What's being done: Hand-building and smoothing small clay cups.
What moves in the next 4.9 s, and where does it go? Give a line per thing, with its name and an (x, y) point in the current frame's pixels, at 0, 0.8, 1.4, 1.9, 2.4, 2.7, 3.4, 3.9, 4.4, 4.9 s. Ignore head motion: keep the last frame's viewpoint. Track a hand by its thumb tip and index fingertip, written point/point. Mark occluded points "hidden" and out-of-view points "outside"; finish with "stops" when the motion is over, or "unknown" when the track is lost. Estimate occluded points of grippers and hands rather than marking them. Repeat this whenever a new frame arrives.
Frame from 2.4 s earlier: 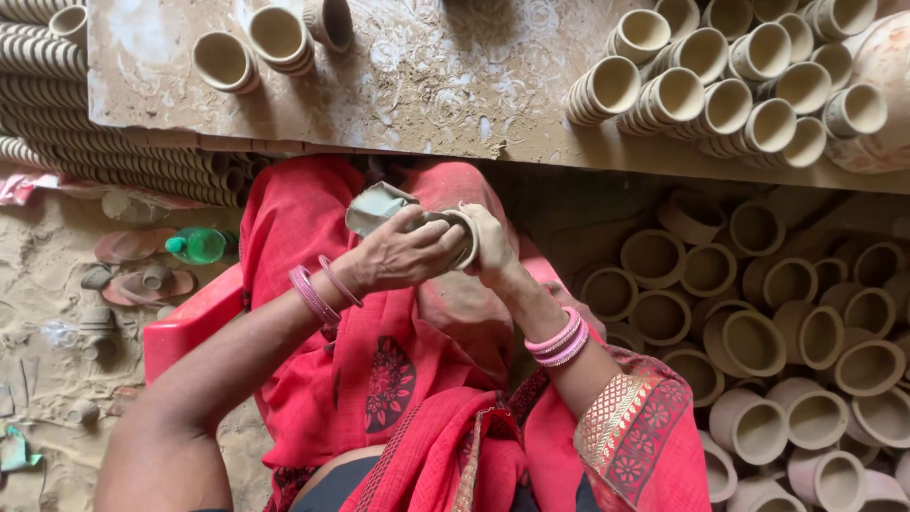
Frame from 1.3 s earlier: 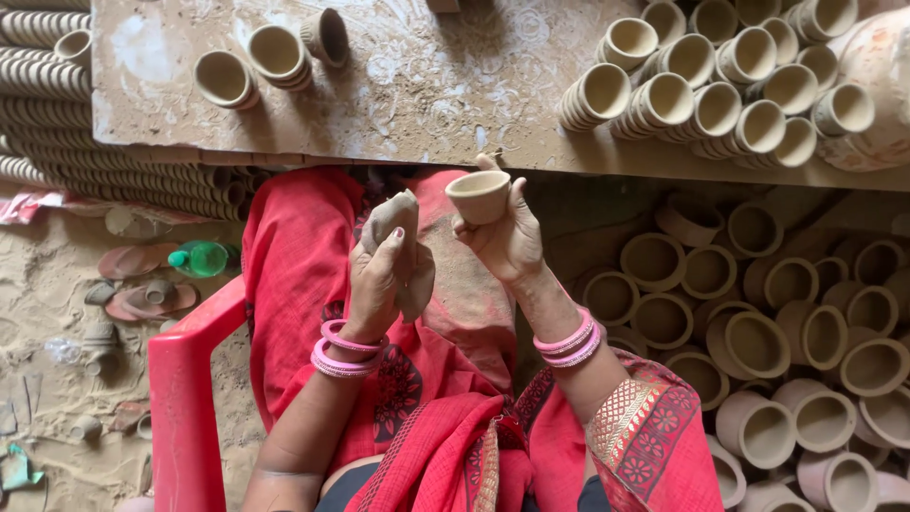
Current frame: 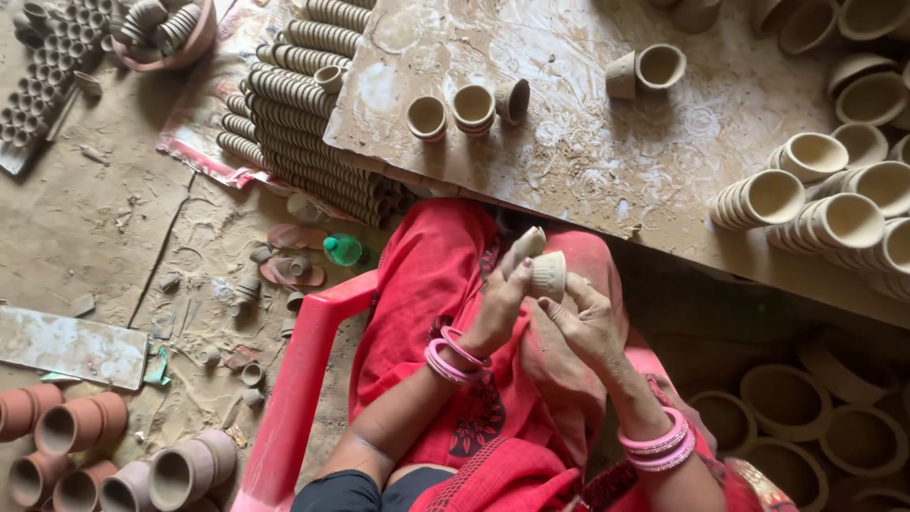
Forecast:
small ribbed clay cup: (547, 276) (559, 289) (560, 255) (561, 260) (564, 264) (560, 266) (562, 260) (556, 264) (550, 270) (558, 278)
clay-stained grey sanding sheet: (522, 252) (550, 242) (521, 249) (532, 242) (555, 233) (554, 232) (555, 248) (534, 239) (551, 231) (554, 250)
left hand: (527, 261)/(536, 233) (552, 286)/(559, 252) (507, 242)/(528, 216) (519, 248)/(539, 221) (556, 275)/(559, 238) (550, 269)/(553, 235) (568, 295)/(567, 256) (527, 256)/(538, 226) (546, 261)/(553, 226) (550, 290)/(555, 249)
right hand: (545, 301)/(544, 280) (555, 297)/(550, 274) (567, 276)/(563, 258) (563, 286)/(562, 269) (560, 289)/(556, 271) (559, 290)/(553, 272) (568, 287)/(564, 270) (558, 289)/(549, 272) (546, 299)/(545, 281) (550, 295)/(547, 275)

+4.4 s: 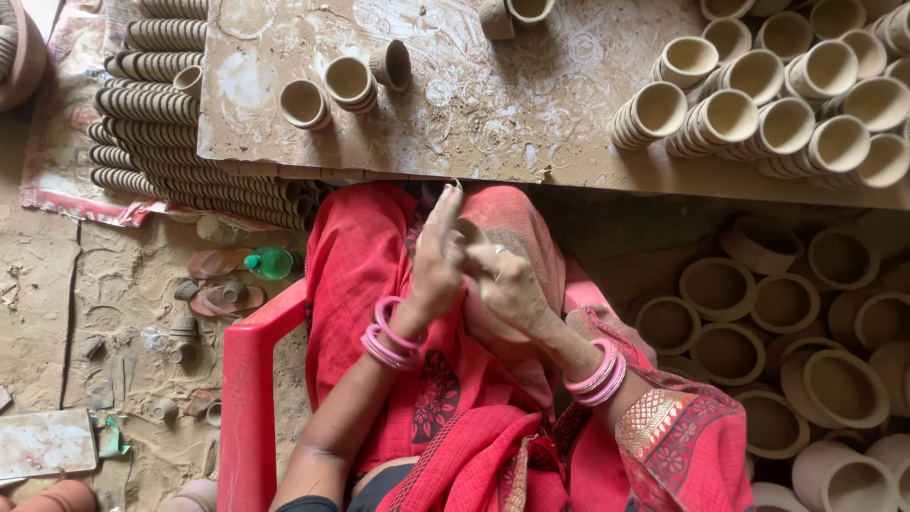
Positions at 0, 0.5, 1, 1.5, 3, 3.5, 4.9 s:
small ribbed clay cup: (466, 239) (478, 243) (472, 231) (479, 229) (474, 233) (442, 260) hidden
clay-stained grey sanding sheet: (455, 199) (463, 218) (425, 237) (425, 240) (459, 212) (443, 237) (470, 238)
left hand: (458, 232)/(457, 193) (469, 260)/(464, 216) (398, 222)/(422, 196) (397, 228)/(422, 199) (474, 250)/(463, 206) (408, 220)/(451, 208) (490, 289)/(481, 228)
right hand: (471, 268)/(465, 251) (475, 262)/(467, 244) (487, 255)/(479, 238) (505, 233)/(482, 216) (480, 257)/(467, 238) (462, 267)/(467, 232) (470, 272)/(479, 230)

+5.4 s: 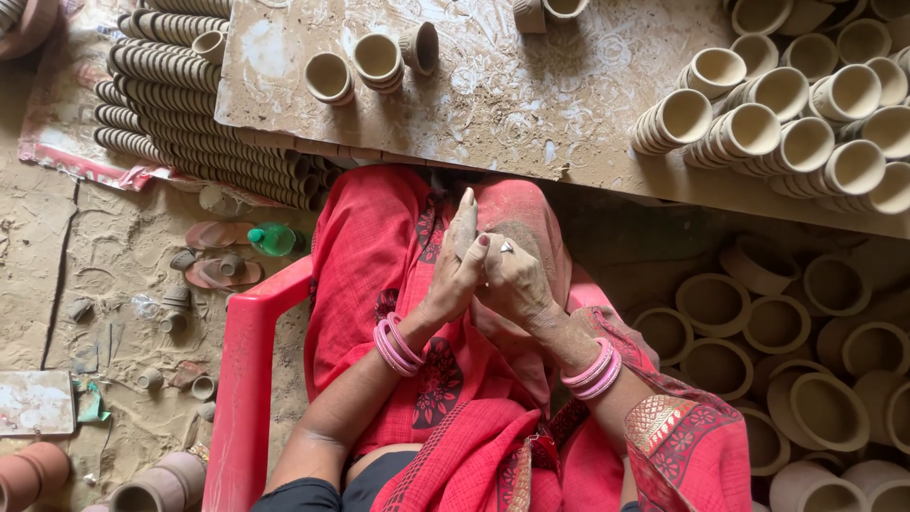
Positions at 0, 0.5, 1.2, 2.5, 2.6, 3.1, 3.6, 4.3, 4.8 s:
clay-stained grey sanding sheet: (466, 220) (485, 296) (489, 294) (450, 268) (453, 266) (468, 278) (467, 244) (466, 231) (470, 230)
left hand: (484, 242)/(471, 199) (511, 346)/(535, 300) (511, 341)/(533, 295) (453, 224)/(476, 219) (450, 230)/(471, 220) (506, 312)/(506, 270) (459, 232)/(470, 202) (463, 232)/(468, 201) (459, 223)/(467, 196)
right hand: (476, 269)/(484, 248) (508, 337)/(533, 304) (475, 314)/(472, 282) (454, 309)/(469, 255) (455, 294)/(468, 252) (467, 266)/(474, 261) (466, 269)/(474, 255) (464, 265)/(465, 255) (462, 267)/(481, 264)

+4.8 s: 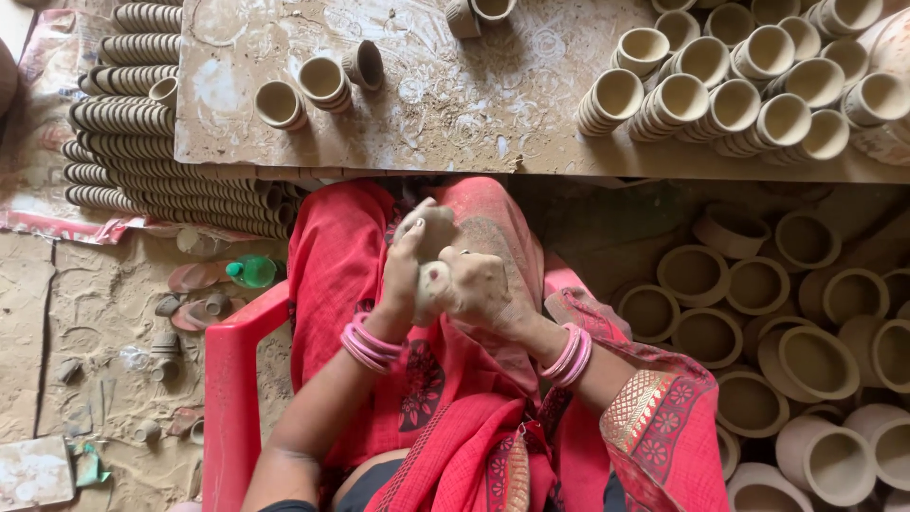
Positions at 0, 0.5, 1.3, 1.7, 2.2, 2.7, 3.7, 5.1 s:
small ribbed clay cup: (438, 280) hidden hidden (452, 265) (499, 231) (494, 238) (488, 226) (454, 232)
clay-stained grey sanding sheet: (431, 239) (443, 254) (441, 243) (438, 278) (409, 250) (412, 252) stops
left hand: (418, 234)/(423, 206) (465, 274)/(464, 244) (451, 264)/(450, 225) (426, 232)/(443, 222) (396, 228)/(400, 203) (399, 232)/(408, 206) (398, 235)/(411, 210) (401, 237)/(420, 204)
right hand: (429, 276)/(447, 270) (449, 274)/(447, 250) (437, 278)/(439, 270) (458, 265)/(450, 270) (520, 205)/(474, 235) (509, 208)/(474, 238) (515, 202)/(484, 202) (442, 261)/(457, 203)

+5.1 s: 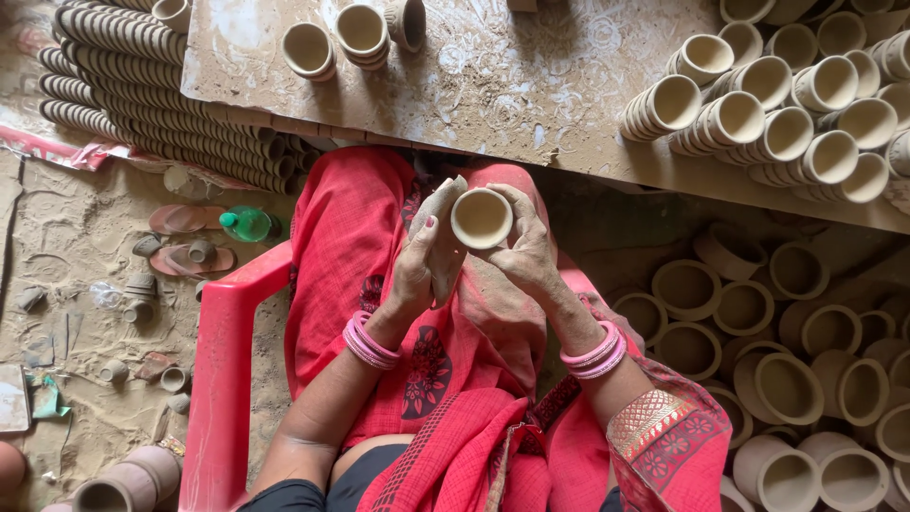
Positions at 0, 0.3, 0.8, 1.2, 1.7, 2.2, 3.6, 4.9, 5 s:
small ribbed clay cup: (482, 219) (483, 221) (483, 222) (484, 223) (520, 206) (545, 225) (521, 223) (538, 235) (525, 239)
clay-stained grey sanding sheet: (444, 235) (443, 235) (443, 237) (444, 238) (446, 223) (494, 223) (470, 229) (470, 214) (473, 208)
left hand: (429, 218)/(451, 183) (430, 218)/(450, 185) (430, 219)/(453, 187) (433, 220)/(454, 188) (450, 235)/(454, 191) (482, 266)/(502, 221) (511, 277)/(540, 256) (473, 230)/(478, 180) (484, 231)/(486, 176)
right hand: (465, 248)/(490, 188) (462, 247)/(488, 190) (464, 244)/(492, 191) (466, 246)/(492, 193) (562, 207)/(517, 190) (574, 201)/(528, 206) (547, 202)/(524, 206) (536, 212)/(516, 219) (539, 217)/(505, 228)

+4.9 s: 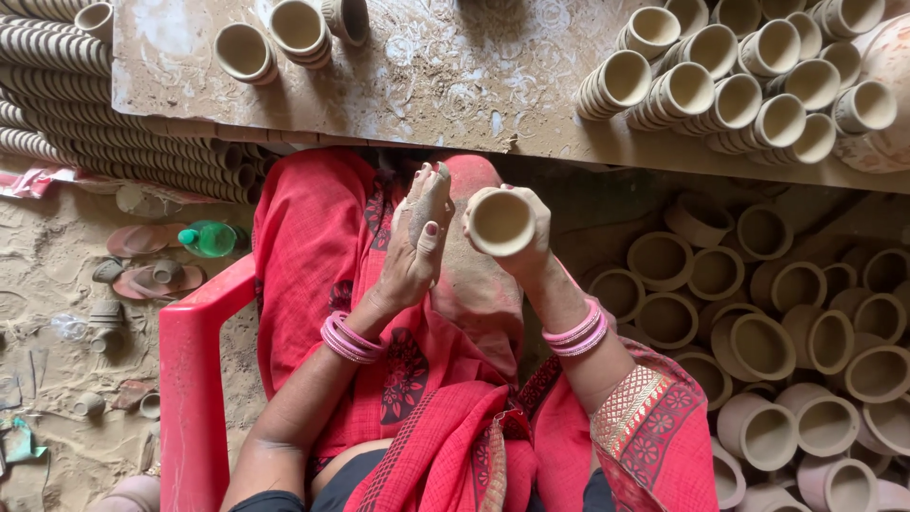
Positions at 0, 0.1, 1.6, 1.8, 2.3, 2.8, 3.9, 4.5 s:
small ribbed clay cup: (500, 223) (489, 228) (432, 219) (434, 221) (463, 194) (428, 200) (462, 191) (446, 200)
clay-stained grey sanding sheet: (429, 209) (431, 203) (418, 231) (416, 213) (427, 211) (421, 234) (407, 217) (406, 214)
left hand: (433, 226)/(434, 173) (444, 225)/(441, 168) (398, 200)/(429, 176) (404, 204)/(425, 175) (427, 214)/(434, 179) (384, 198)/(413, 171) (385, 212)/(399, 172) (387, 214)/(407, 171)
right hand: (496, 200)/(477, 210) (500, 204)/(468, 219) (427, 249)/(431, 193) (428, 249)/(430, 192) (453, 208)/(463, 158) (434, 231)/(428, 209) (500, 179)/(471, 173) (458, 231)/(449, 210)

